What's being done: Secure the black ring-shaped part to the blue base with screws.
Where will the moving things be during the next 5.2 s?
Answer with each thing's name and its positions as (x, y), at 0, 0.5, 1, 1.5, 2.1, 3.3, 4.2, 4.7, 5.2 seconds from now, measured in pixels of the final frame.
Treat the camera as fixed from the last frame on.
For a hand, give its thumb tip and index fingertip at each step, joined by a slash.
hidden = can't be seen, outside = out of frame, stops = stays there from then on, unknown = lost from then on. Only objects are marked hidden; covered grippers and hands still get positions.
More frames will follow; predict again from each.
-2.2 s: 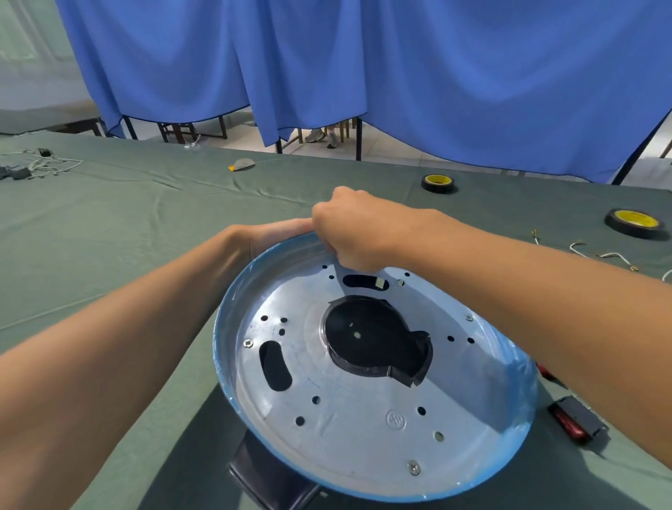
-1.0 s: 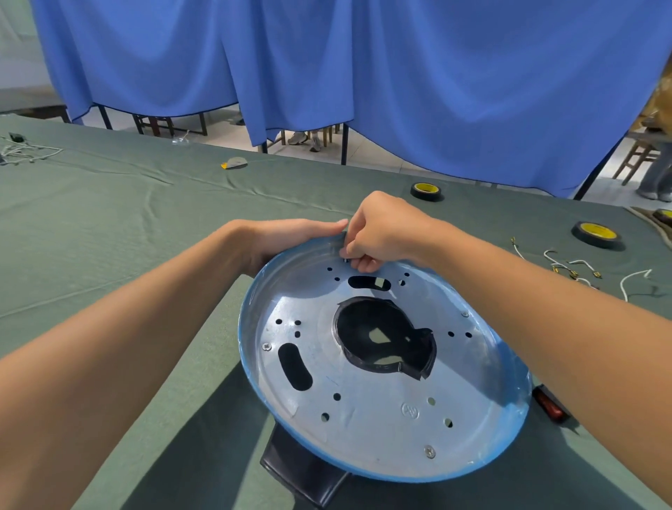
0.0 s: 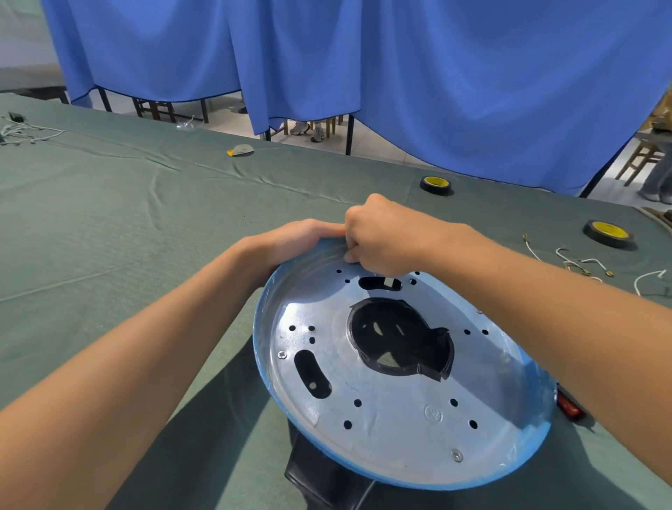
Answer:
round blue metal base with black ring part: (403, 361) (405, 359) (407, 361) (406, 360) (396, 351) (386, 345) hidden hidden (401, 358)
yellow-handled screwdriver: hidden hidden hidden hidden hidden (418, 195) (375, 203) (354, 200) (347, 198)
left hand: (354, 242)/(354, 263) (350, 242)/(355, 263) (355, 233)/(363, 259) (355, 234)/(361, 260) (367, 250)/(347, 272) (344, 222)/(360, 257) unknown
right hand: (350, 249)/(367, 253) (348, 246)/(364, 251) (343, 248)/(372, 254) (357, 256)/(356, 263) (470, 226)/(490, 257) (408, 195)/(433, 165) (370, 188)/(375, 159) (336, 185)/(347, 179) (335, 176)/(348, 176)

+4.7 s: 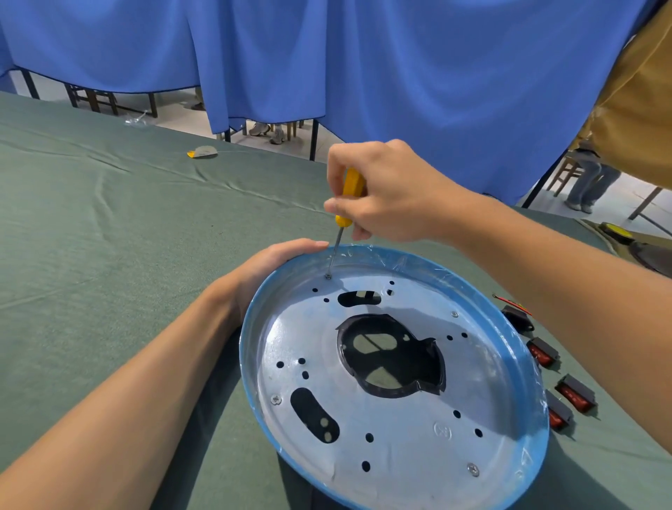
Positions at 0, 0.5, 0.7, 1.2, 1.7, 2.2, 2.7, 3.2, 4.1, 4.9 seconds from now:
right hand: (326, 199)/(338, 194) (323, 189)/(335, 189) (315, 190)/(351, 190) (327, 177)/(348, 181) (330, 185)/(342, 192) (320, 205)/(337, 206) (326, 197)/(338, 200) (325, 212)/(340, 211) (325, 202)/(347, 197) (327, 196)/(347, 194)

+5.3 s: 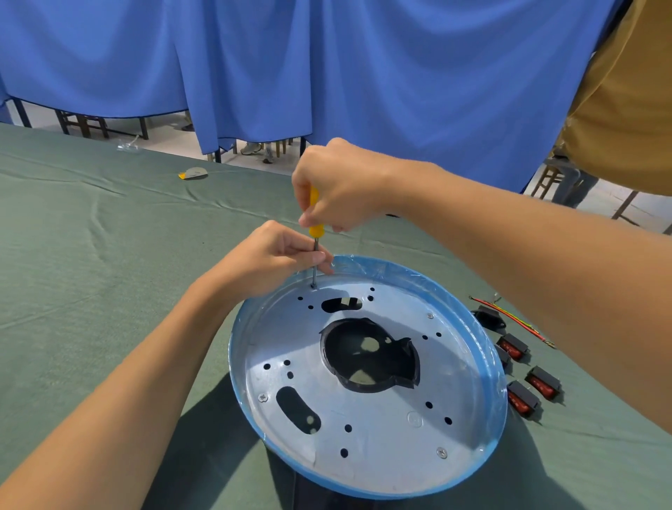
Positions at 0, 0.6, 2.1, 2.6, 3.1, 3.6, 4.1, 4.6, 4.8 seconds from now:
yellow-handled screwdriver: (316, 228) (323, 230) (356, 242) (355, 201) (351, 210) (337, 217) (338, 220) (338, 220) (334, 224)
left hand: (324, 258)/(332, 266) (326, 263)/(324, 258) (318, 268)/(322, 290) (318, 269)/(322, 292) (323, 253)/(330, 289) stops
right hand: (302, 215)/(318, 210) (294, 205)/(329, 199) (330, 255)/(348, 253) (362, 214)/(343, 213) (341, 178)/(348, 162) (324, 187)/(328, 168) (326, 192)/(332, 176) (328, 193)/(334, 180) (319, 202)/(329, 188)

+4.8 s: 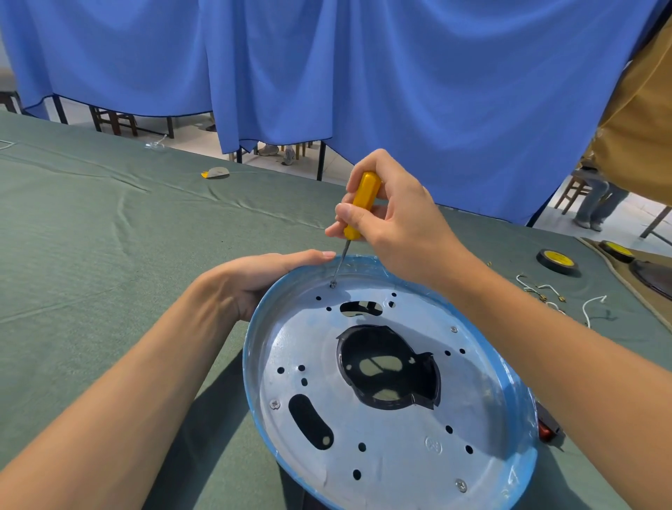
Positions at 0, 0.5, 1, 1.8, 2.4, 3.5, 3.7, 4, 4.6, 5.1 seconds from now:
yellow-handled screwdriver: (354, 229) (349, 225) (340, 224) (346, 230) (340, 228) (342, 226) (345, 227) (341, 225) (343, 227) (356, 243)
right hand: (340, 206)/(351, 193) (318, 203)/(358, 202) (322, 205)/(337, 200) (330, 209)/(336, 193) (324, 209)/(320, 183) (330, 198)/(332, 179) (330, 208)/(340, 180) (325, 205)/(331, 183) (325, 206)/(335, 200) (338, 239)/(353, 235)

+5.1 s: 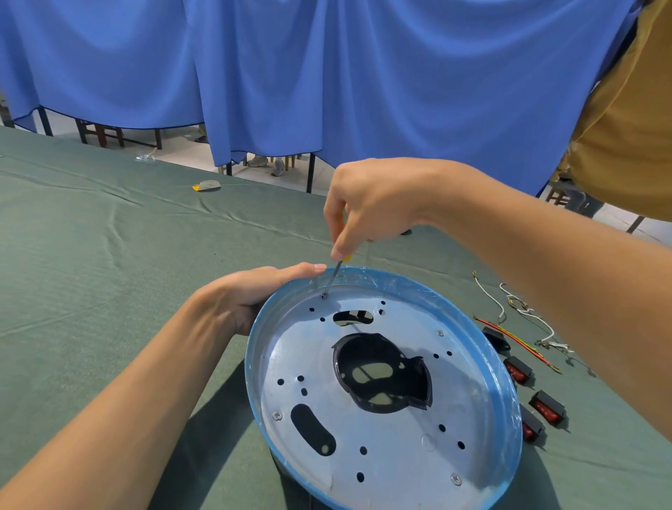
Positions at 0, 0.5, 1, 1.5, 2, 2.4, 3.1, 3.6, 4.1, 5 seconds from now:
yellow-handled screwdriver: (346, 256) (346, 244) (341, 248) (339, 244) (334, 240) (334, 241) (343, 254) (337, 250) (330, 248) (331, 249)
left hand: (325, 271)/(323, 306) (325, 270)/(325, 305) (326, 271)/(325, 306) (325, 272)/(325, 308) (327, 274)/(321, 313) (336, 272)/(336, 305) (332, 269)/(335, 303) (329, 272)/(343, 295) (332, 269)/(339, 301) (329, 268)/(338, 301)
right hand: (330, 252)/(344, 248) (324, 226)/(359, 236) (327, 235)/(350, 237) (328, 235)/(343, 231) (328, 236)/(324, 231) (328, 239)/(322, 239) (329, 243)/(353, 242) (320, 220)/(351, 222) (312, 220)/(334, 218) (308, 216)/(326, 203)

